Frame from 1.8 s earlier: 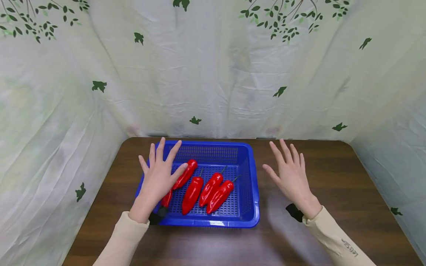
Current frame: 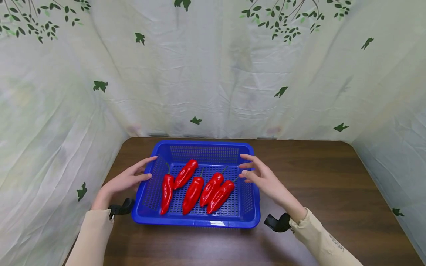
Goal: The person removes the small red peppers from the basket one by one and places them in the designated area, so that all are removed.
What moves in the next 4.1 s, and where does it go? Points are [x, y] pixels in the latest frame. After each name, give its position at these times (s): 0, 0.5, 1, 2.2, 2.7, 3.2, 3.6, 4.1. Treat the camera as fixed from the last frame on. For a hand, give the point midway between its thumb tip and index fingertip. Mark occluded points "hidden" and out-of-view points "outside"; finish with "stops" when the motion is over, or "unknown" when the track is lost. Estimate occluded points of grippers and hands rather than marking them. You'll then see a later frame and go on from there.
right hand: [235, 164] [228, 170] [223, 174] [216, 176] [211, 174] [208, 180] stops

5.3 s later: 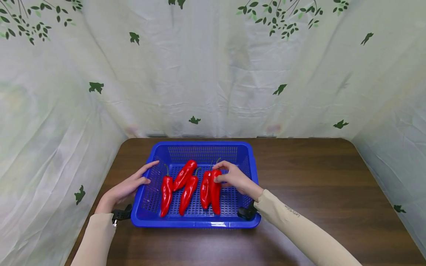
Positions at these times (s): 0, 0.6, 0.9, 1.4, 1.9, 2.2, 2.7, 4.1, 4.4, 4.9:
red pepper: [216, 192] [225, 177] [231, 174] [243, 171] [258, 168] [265, 167] [270, 169] [270, 181] stops
right hand: [207, 175] [217, 160] [223, 155] [236, 151] [251, 149] [258, 149] [262, 151] [262, 166] stops

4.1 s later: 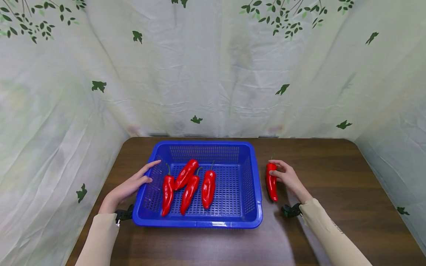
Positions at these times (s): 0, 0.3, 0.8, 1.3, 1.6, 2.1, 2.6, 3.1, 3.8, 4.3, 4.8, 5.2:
right hand: [264, 166] [264, 167] [265, 167] [265, 168] [268, 164] [264, 156] [252, 153] [236, 154] [219, 157] [212, 160] [208, 163] [206, 166]

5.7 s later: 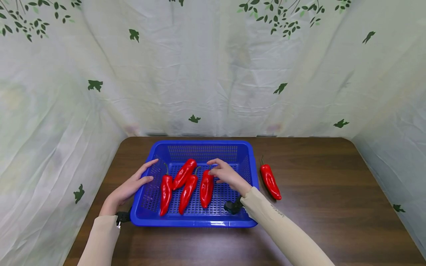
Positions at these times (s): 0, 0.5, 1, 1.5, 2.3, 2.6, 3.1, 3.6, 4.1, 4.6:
red pepper: [206, 188] [206, 188] [206, 189] [206, 193] [208, 195] [206, 189] [211, 180] [217, 175] [229, 174] [238, 173]
right hand: [202, 168] [199, 172] [197, 176] [196, 179] [194, 181] [194, 173] [201, 163] [207, 159] [220, 156] [229, 155]

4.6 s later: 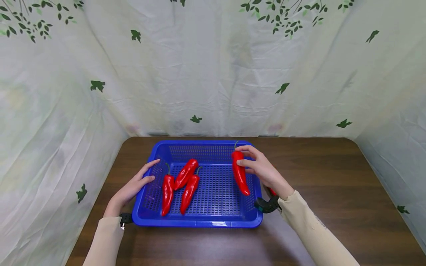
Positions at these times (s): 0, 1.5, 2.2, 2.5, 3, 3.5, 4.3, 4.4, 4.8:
red pepper: [240, 174] [270, 169] [278, 171] [281, 175] [284, 179] stops
right hand: [231, 155] [261, 151] [270, 155] [274, 157] [277, 161] [277, 165] stops

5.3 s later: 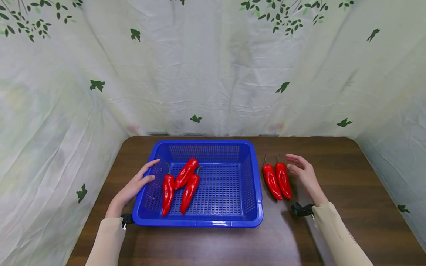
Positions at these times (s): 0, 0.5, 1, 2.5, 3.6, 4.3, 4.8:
right hand: [281, 159] [273, 154] [263, 151] [219, 154] [201, 164] [192, 174] [189, 178]

